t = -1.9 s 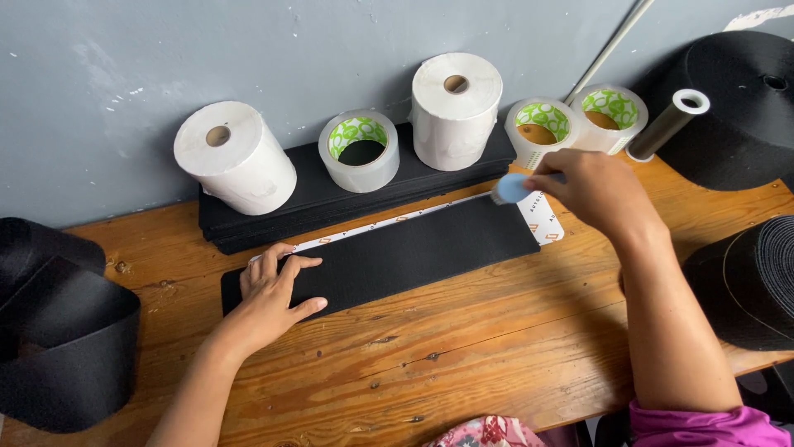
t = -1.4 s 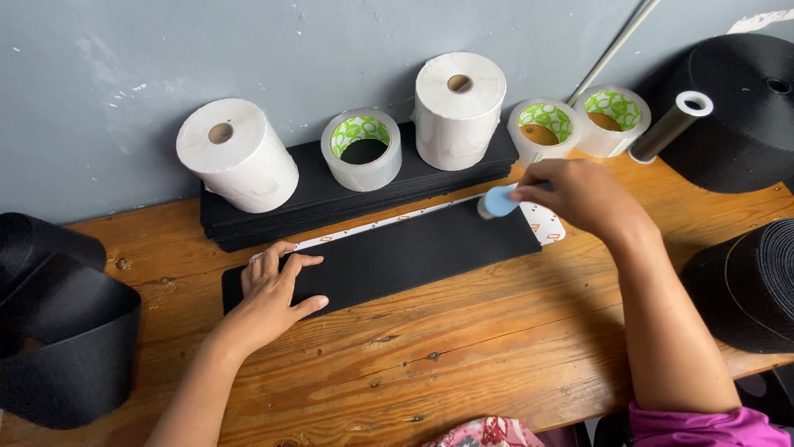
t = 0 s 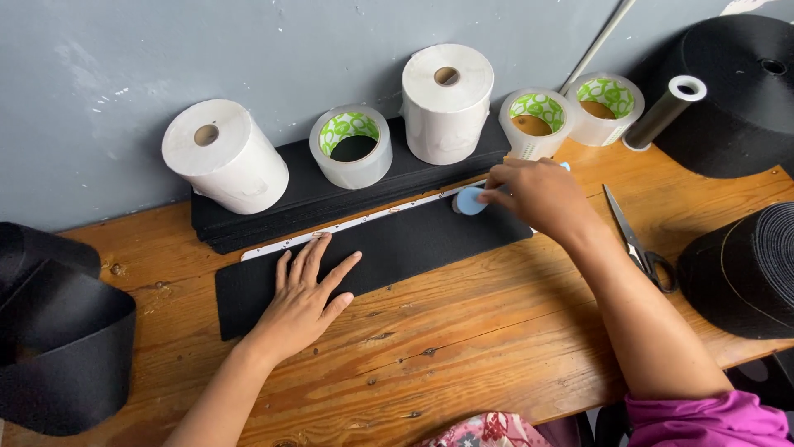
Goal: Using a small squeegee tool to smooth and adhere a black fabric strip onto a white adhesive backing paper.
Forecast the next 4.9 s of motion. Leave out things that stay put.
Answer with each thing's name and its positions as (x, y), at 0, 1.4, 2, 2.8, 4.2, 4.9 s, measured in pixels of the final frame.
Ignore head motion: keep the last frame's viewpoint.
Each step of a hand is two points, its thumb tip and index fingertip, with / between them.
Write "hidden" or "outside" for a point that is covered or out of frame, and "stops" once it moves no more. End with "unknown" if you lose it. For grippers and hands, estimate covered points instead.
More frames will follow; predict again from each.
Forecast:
small light-blue brush: (478, 197) (508, 174) (467, 205) (569, 184) (450, 201) (424, 223)
black fabric strip: (378, 252) (377, 254) (377, 253) (378, 253) (380, 252) (407, 249)
white printed backing paper: (397, 231) (396, 233) (397, 231) (397, 231) (402, 229) (428, 223)
right hand: (481, 196)/(495, 192) (522, 176)/(533, 170) (475, 205)/(482, 202) (577, 179)/(593, 180) (456, 202)/(473, 196) (432, 227)/(438, 216)

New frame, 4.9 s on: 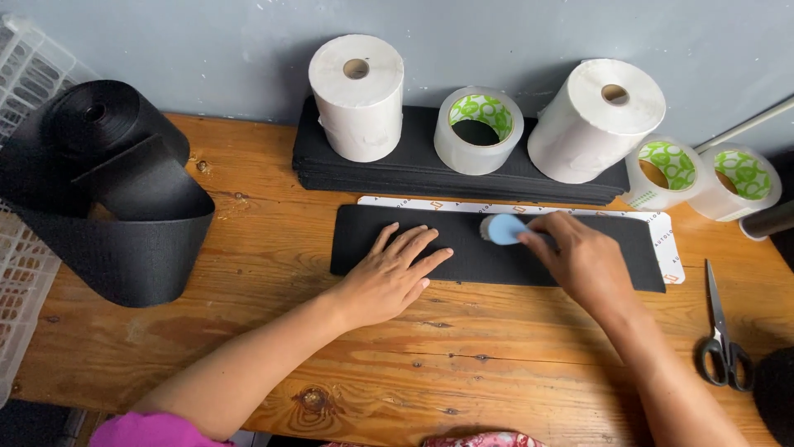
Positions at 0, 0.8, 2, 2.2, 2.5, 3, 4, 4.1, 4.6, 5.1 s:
small light-blue brush: (516, 231) (523, 222) (526, 221) (516, 226) (536, 216) (532, 213) (428, 212) (411, 223) (389, 211) (398, 202)
black fabric strip: (494, 251) (517, 254) (521, 255) (522, 255) (522, 254) (522, 253) (530, 257) (530, 257) (524, 258) (513, 250)
white printed backing paper: (517, 232) (539, 235) (541, 236) (541, 236) (541, 236) (541, 236) (541, 236) (541, 236) (541, 236) (528, 237)
left hand: (424, 282)/(448, 253) (443, 319)/(461, 268) (443, 327)/(461, 273) (443, 326)/(463, 272) unknown
right hand: (525, 239)/(534, 229) (533, 231)/(540, 220) (535, 228)/(543, 221) (525, 232)/(533, 222) (545, 223)/(555, 217) (541, 224)/(551, 212) (436, 219)/(443, 205) (418, 225)/(428, 219) (396, 212)/(402, 202) (405, 207)/(409, 195)

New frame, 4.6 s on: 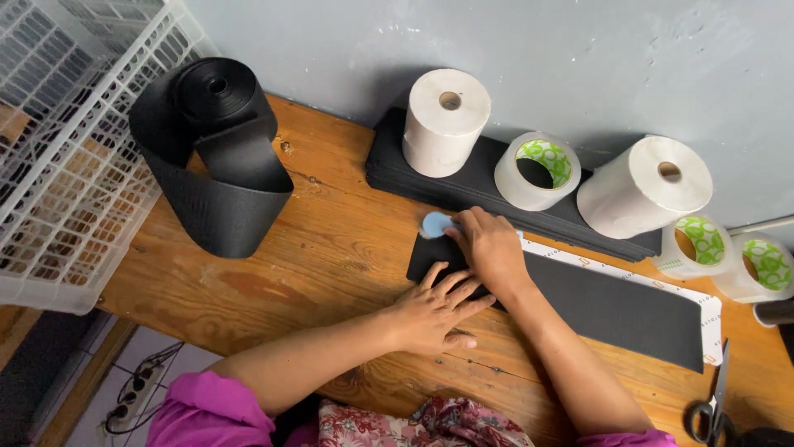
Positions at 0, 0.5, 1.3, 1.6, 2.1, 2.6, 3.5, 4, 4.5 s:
small light-blue brush: (443, 226) (453, 220) (458, 221) (444, 233) (463, 219) (463, 221) (566, 259) (584, 263) (629, 273)
black fabric strip: (556, 296) (548, 287) (545, 291) (543, 292) (546, 292) (554, 292) (523, 288) (506, 283) (490, 280)
white printed backing paper: (573, 282) (565, 279) (564, 289) (563, 290) (568, 293) (575, 293) (562, 290) (541, 283) (533, 283)
left hand: (476, 343)/(489, 301) (472, 349)/(492, 300) (469, 345)/(483, 304) (466, 343)/(478, 305) (465, 342)/(479, 307) (467, 340)/(476, 305) (448, 307)/(468, 279) (438, 291)/(446, 273) (422, 288)/(437, 261)
right hand: (449, 229)/(457, 221) (458, 225)/(464, 216) (464, 229)/(470, 219) (451, 238)/(457, 229) (467, 226)/(474, 218) (468, 228)/(476, 219) (573, 264)/(583, 258) (594, 269)/(601, 264) (640, 282)/(648, 277)

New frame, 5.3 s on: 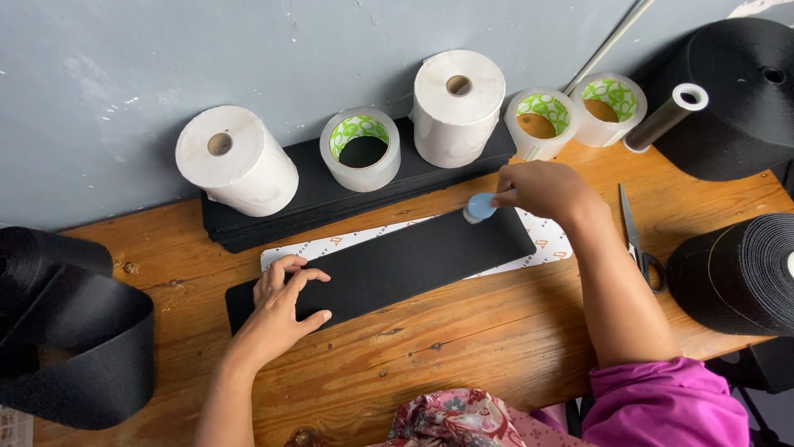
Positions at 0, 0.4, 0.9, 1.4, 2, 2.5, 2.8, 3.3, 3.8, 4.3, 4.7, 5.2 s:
small light-blue brush: (489, 204) (490, 208) (511, 193) (516, 190) (487, 186) (480, 217) (503, 221) (494, 254) (485, 238) (408, 252) (470, 197) (465, 196)
black fabric strip: (385, 268) (384, 268) (383, 269) (383, 267) (383, 266) (385, 269) (385, 274) (367, 261) (375, 249) (360, 278) stops
left hand: (324, 316)/(325, 282) (325, 316)/(325, 283) (325, 317)/(325, 284) (325, 316)/(325, 284) (326, 313)/(317, 261) (324, 310)/(309, 251) (298, 294)/(292, 274) (308, 327)/(301, 319) (357, 297)/(360, 264) (373, 310)/(388, 274) (369, 313)/(388, 280) (364, 319)/(390, 280)
right hand: (496, 204)/(504, 198) (494, 205)/(507, 206) (517, 192)/(530, 192) (528, 188)/(538, 187) (493, 201)/(496, 191) (486, 226)/(479, 196) (519, 221)/(504, 213) (512, 249)/(502, 242) (494, 238)/(497, 232) (428, 258)/(420, 251) (489, 201)/(482, 197) (481, 204)/(474, 195)

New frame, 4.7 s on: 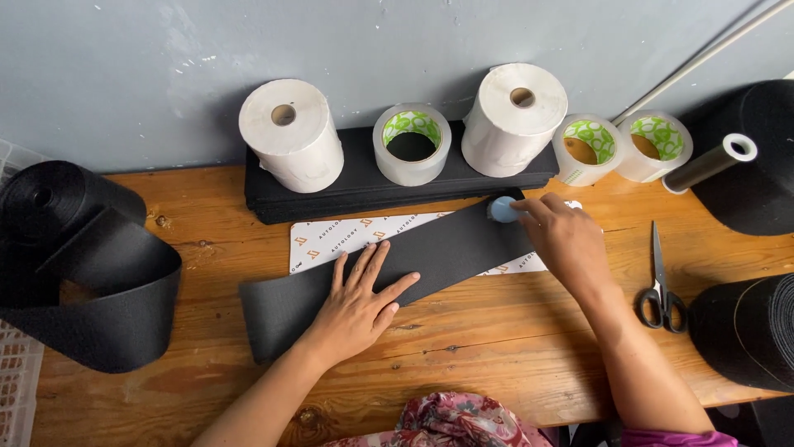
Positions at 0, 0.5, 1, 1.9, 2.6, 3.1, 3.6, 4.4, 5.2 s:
small light-blue brush: (509, 209) (503, 207) (507, 203) (558, 224) (542, 249) (553, 211) (515, 216) (453, 240) (501, 213)
black fabric strip: (392, 269) (387, 271) (384, 272) (368, 266) (368, 267) (371, 270) (370, 272) (355, 274) (401, 262)
left hand: (392, 306)/(416, 276) (386, 310)/(417, 277) (392, 310)/(419, 280) (449, 292)/(464, 260) (449, 292)/(463, 261) (449, 296)/(464, 261) (447, 295)/(469, 265) (451, 296)/(465, 265) (431, 311)/(429, 263)
right hand: (527, 216)/(520, 210) (518, 218)/(512, 208) (522, 215)/(516, 205) (572, 230)/(560, 222) (549, 246)/(537, 245) (564, 217)/(565, 208) (526, 218)/(527, 217) (468, 248)/(469, 247) (513, 215)/(512, 206)

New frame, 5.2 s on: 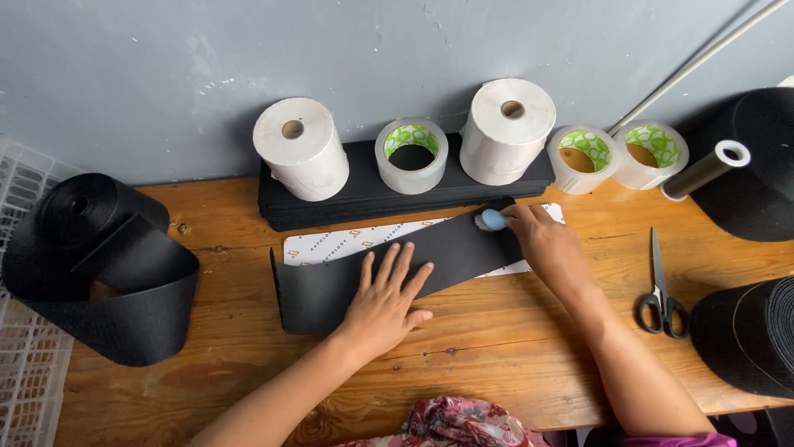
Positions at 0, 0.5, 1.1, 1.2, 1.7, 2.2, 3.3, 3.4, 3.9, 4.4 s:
small light-blue brush: (499, 220) (431, 253) (470, 214) (449, 235) (475, 247) (522, 247) (489, 231) (453, 244) (434, 244) (428, 251)
black fabric strip: (402, 267) (406, 268) (413, 264) (415, 265) (420, 261) (420, 263) (431, 262) (434, 264) (443, 265) (460, 265)
white printed backing paper: (429, 248) (438, 247) (447, 243) (449, 242) (449, 242) (449, 242) (460, 238) (464, 237) (470, 237) (480, 231)
left hand: (431, 314)/(429, 268) (422, 317)/(420, 273) (421, 320)/(419, 273) (421, 320)/(421, 274) (420, 320)/(423, 272) (421, 319)/(424, 273) (422, 320)/(420, 276) (422, 323)/(423, 277) (422, 322)/(427, 282) (420, 322)/(431, 288)
right hand: (510, 221)/(509, 214) (446, 262)/(440, 258) (480, 219)/(477, 209) (457, 241)/(453, 228) (482, 248)/(474, 245) (530, 248)/(525, 241) (500, 238)/(497, 224) (463, 252)/(460, 241) (445, 250)/(442, 238) (436, 256)/(436, 248)

